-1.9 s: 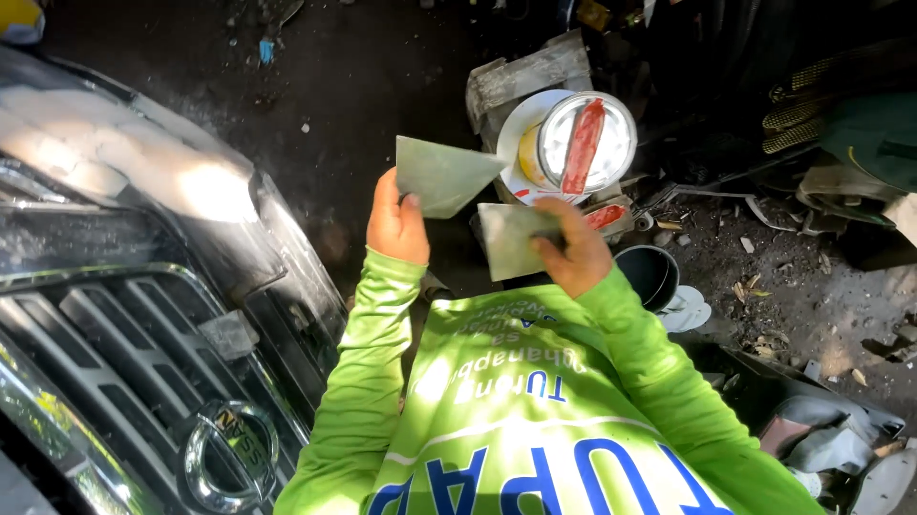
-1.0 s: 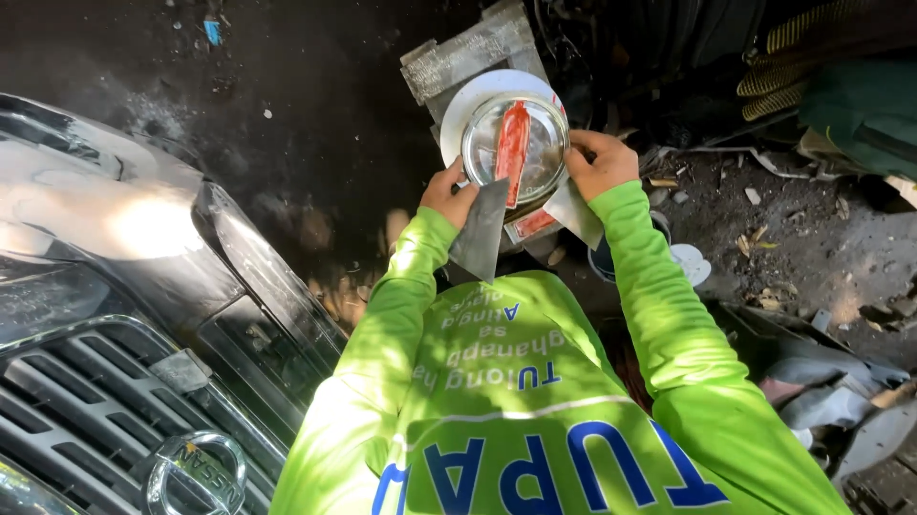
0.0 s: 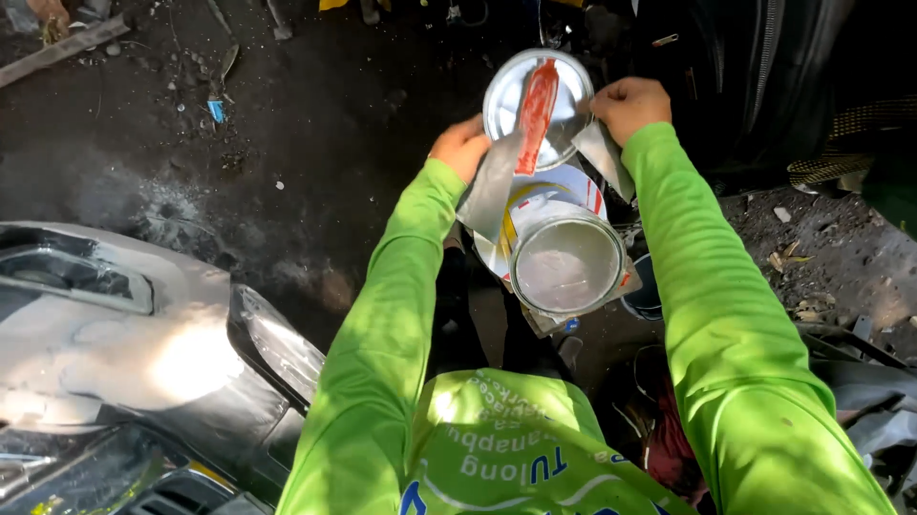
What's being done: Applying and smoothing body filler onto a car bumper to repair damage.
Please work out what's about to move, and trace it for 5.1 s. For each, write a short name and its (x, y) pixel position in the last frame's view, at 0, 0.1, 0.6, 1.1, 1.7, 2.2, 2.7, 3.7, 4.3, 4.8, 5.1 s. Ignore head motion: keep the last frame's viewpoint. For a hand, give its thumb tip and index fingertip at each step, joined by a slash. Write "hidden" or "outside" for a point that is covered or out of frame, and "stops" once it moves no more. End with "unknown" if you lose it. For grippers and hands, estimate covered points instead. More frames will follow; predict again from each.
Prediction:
large metal filler spreader: (490, 189) (493, 195) (488, 214) (446, 248) (449, 253) (459, 252) (439, 250) (390, 241) (423, 236) (391, 257) (396, 255)
small metal filler spreader: (605, 157) (603, 169) (614, 193) (631, 212) (610, 215) (616, 227) (665, 235) hidden (556, 317) (543, 293) (531, 283)
round metal can lid: (539, 109) (536, 118) (536, 136) (522, 115) stops
red hardener tube: (536, 117) (533, 123) (533, 144) (518, 121) stops
left hand: (490, 135)/(495, 116) (490, 148)/(492, 130) (486, 172)/(486, 162) (453, 210)/(467, 218) (447, 209)/(463, 213) (449, 211)/(461, 213) (419, 236)/(422, 235) (346, 249)/(353, 224) (385, 239)/(389, 218) (359, 256)/(359, 231) (356, 258)/(378, 242)
right hand: (595, 104)/(597, 100) (587, 122)/(593, 119) (592, 155)/(589, 153) (619, 179)/(619, 172) (604, 179)/(608, 178) (603, 191)/(605, 193) (698, 204)/(670, 216) (617, 376)/(617, 359) (580, 300)/(570, 276) (569, 307)/(554, 263) (555, 298)/(547, 261)

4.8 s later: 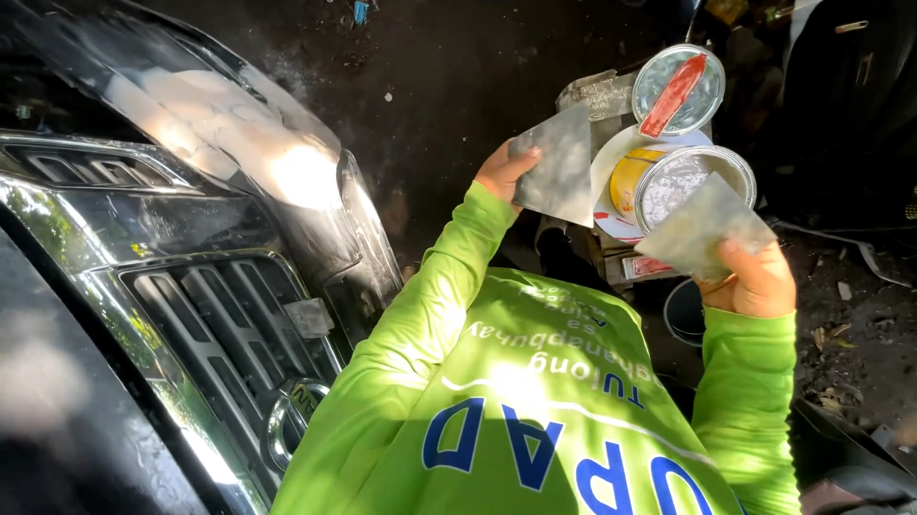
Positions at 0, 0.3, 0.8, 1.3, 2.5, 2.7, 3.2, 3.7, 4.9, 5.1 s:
large metal filler spreader: (556, 167) (566, 165) (591, 200) (604, 216) (696, 193) (725, 210) (737, 224) (718, 233) (756, 220) (766, 216)
small metal filler spreader: (702, 230) (693, 218) (684, 199) (646, 206) (874, 304) (805, 290) (763, 287) (794, 268) (806, 301) (790, 294)
left hand: (535, 153)/(537, 137) (535, 152)/(553, 149) (574, 177)/(588, 180) (586, 190)/(596, 196) (695, 163)/(686, 162) (722, 183)/(729, 185) (738, 194)/(755, 191) (719, 199)/(733, 190) (741, 185)/(752, 176) (744, 184)/(758, 166)
right hand: (727, 246)/(724, 207) (716, 234)/(716, 205) (689, 219)/(693, 200) (645, 222)/(650, 209) (875, 339)/(914, 324) (796, 324)/(824, 312) (716, 298)/(761, 320) (755, 292)/(782, 285) (772, 322)/(837, 299) (759, 306)/(812, 272)

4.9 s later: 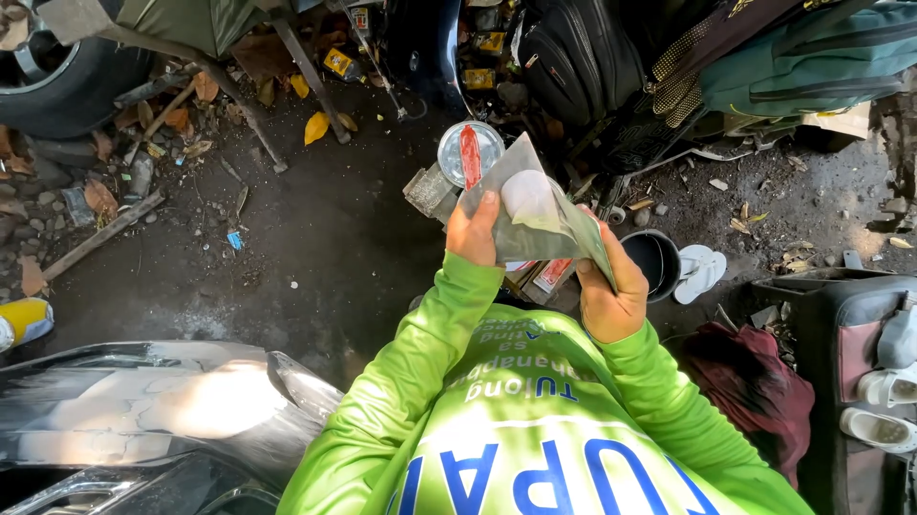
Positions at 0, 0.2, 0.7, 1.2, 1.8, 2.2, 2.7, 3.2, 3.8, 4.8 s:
large metal filler spreader: (523, 205) (517, 202) (491, 208) (478, 211) (464, 200) (502, 222) (478, 216) (457, 213) (485, 213) (466, 195)
small metal filler spreader: (585, 236) (577, 237) (581, 233) (574, 197) (541, 242) (548, 176) (501, 226) (533, 243) (546, 227) (542, 230)
left hand: (490, 193)/(499, 180) (481, 196)/(488, 176) (453, 186)/(471, 180) (443, 193)/(462, 183) (414, 196)/(431, 178) (487, 228)/(491, 195) (454, 234)/(457, 200) (412, 202)/(422, 193) (444, 207)/(464, 189) (419, 192)/(440, 171)
right hand: (583, 263)/(594, 223) (571, 258)/(574, 214) (606, 230)/(585, 215) (596, 199)/(574, 166) (538, 259)/(525, 220) (548, 233)/(542, 187) (514, 280)/(490, 253) (529, 267)/(510, 225) (577, 259)/(553, 210) (581, 226)/(548, 200)

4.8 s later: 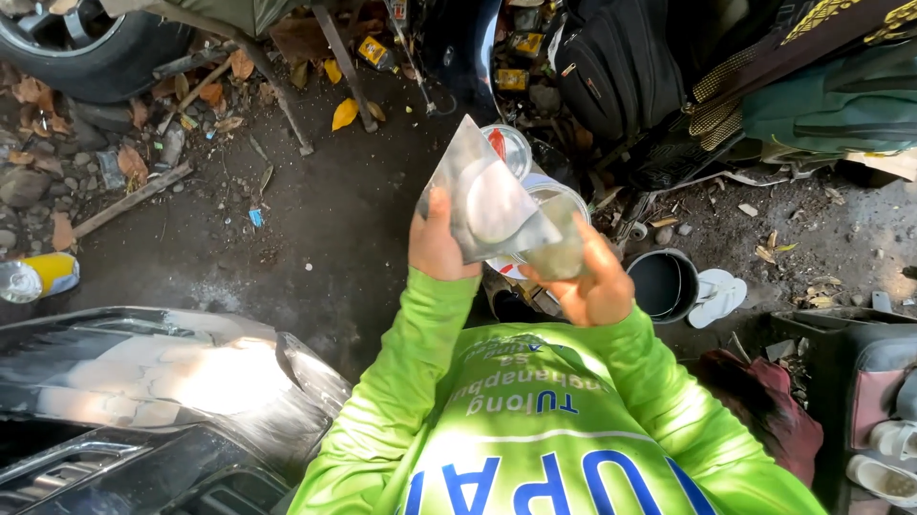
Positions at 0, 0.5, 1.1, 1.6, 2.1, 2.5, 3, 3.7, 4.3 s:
large metal filler spreader: (483, 197) (471, 236) (412, 258) (410, 266) (442, 272) (435, 278) (438, 268) (446, 268) (449, 269)
small metal filler spreader: (556, 240) (450, 160) (380, 202) (382, 207) (425, 211) (423, 216) (427, 207) (437, 208) (440, 208)
round metal can lid: (507, 149) (507, 149) (470, 172) (502, 137) (523, 229) (524, 225) (526, 214) stops
red hardener tube: (497, 145) (470, 163) (461, 169) (494, 140) (519, 236) (523, 234) (525, 226) (520, 209) (519, 207)
left hand: (436, 190)/(459, 171) (430, 216)/(450, 208) (370, 254)/(389, 244) (365, 259)/(383, 246) (402, 255)/(418, 249) (397, 260)/(415, 253) (400, 253)/(419, 246) (406, 251)/(421, 247) (408, 252)/(425, 249)
right hand: (595, 241)/(565, 211) (547, 108)/(507, 116) (503, 159)/(506, 157) (545, 132)/(550, 128) (570, 225)/(574, 221) (572, 225)/(577, 215) (552, 256)/(560, 210) (530, 262)/(540, 215) (528, 260)/(523, 237)

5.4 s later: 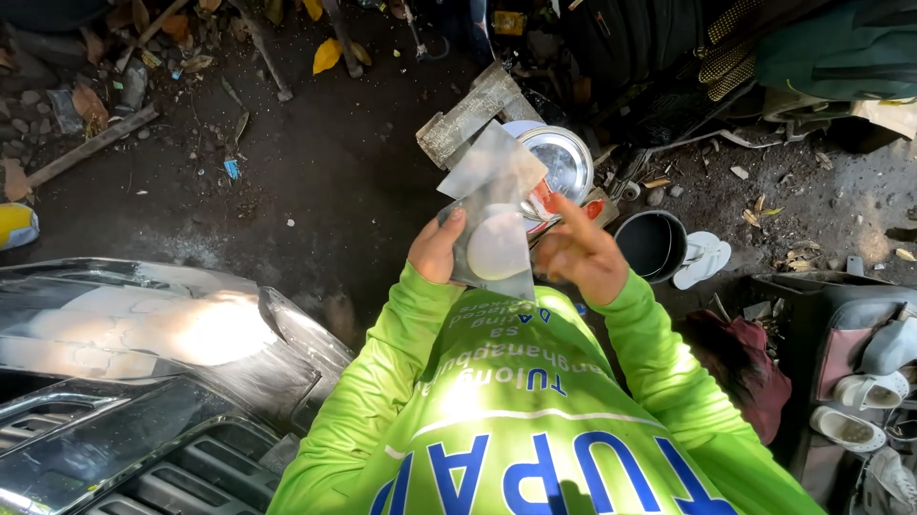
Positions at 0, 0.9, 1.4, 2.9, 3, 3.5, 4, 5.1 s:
large metal filler spreader: (493, 243) (477, 232) (473, 229) (497, 242) (505, 248) (498, 243) (483, 239) (497, 229)
small metal filler spreader: (490, 163) (465, 146) (463, 150) (492, 162) (502, 167) (493, 166) (470, 163) (489, 157)
red hardener tube: (540, 200) (540, 200) (534, 171) (545, 201) (545, 201) (545, 201) (530, 178) (540, 197)
left hand: (456, 210)/(478, 204) (435, 200)/(453, 191) (433, 202)/(450, 198) (461, 209)/(478, 205) (471, 214)/(491, 208) (460, 207)/(482, 198) (446, 211)/(464, 210) (467, 198)/(482, 198)
right hand: (569, 253)/(562, 196) (578, 220)/(567, 189) (557, 227)/(538, 174) (553, 253)/(559, 183) (537, 261)/(546, 183) (548, 257)/(525, 217) (564, 197)/(531, 166) (582, 223)/(546, 202)

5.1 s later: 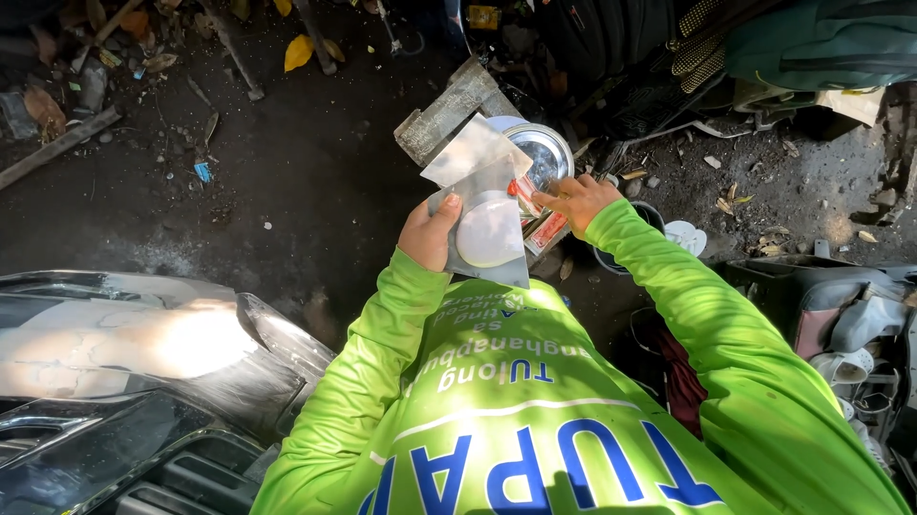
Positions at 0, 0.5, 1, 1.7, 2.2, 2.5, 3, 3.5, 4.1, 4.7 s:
large metal filler spreader: (484, 229) (482, 228) (501, 245) (461, 211) (448, 209) (446, 208) (447, 211) (480, 226) (478, 231) (454, 227)
small metal filler spreader: (473, 154) (471, 153) (499, 156) (431, 123) (421, 132) (417, 131) (418, 134) (467, 142) (463, 150) (432, 141)
red hardener tube: (526, 195) (526, 195) (524, 186) (521, 171) (508, 162) (507, 160) (509, 170) hidden hidden (506, 169)
left hand: (452, 198)/(468, 197) (450, 198)/(466, 197) (462, 208)/(486, 199) (416, 188)/(431, 177) (403, 189)/(422, 183) (401, 188)/(422, 182) (403, 189)/(421, 182) (438, 196)/(461, 188) (439, 199)/(467, 189) (412, 199)/(432, 190)
right hand: (570, 217)/(533, 198) (572, 201)/(554, 183) (519, 254)/(542, 183) (560, 194)/(547, 170) (515, 194)/(498, 154) (519, 197)/(500, 167) (525, 204)/(520, 187) (515, 223)/(504, 168) (516, 217)/(502, 179) (520, 200)/(508, 158)

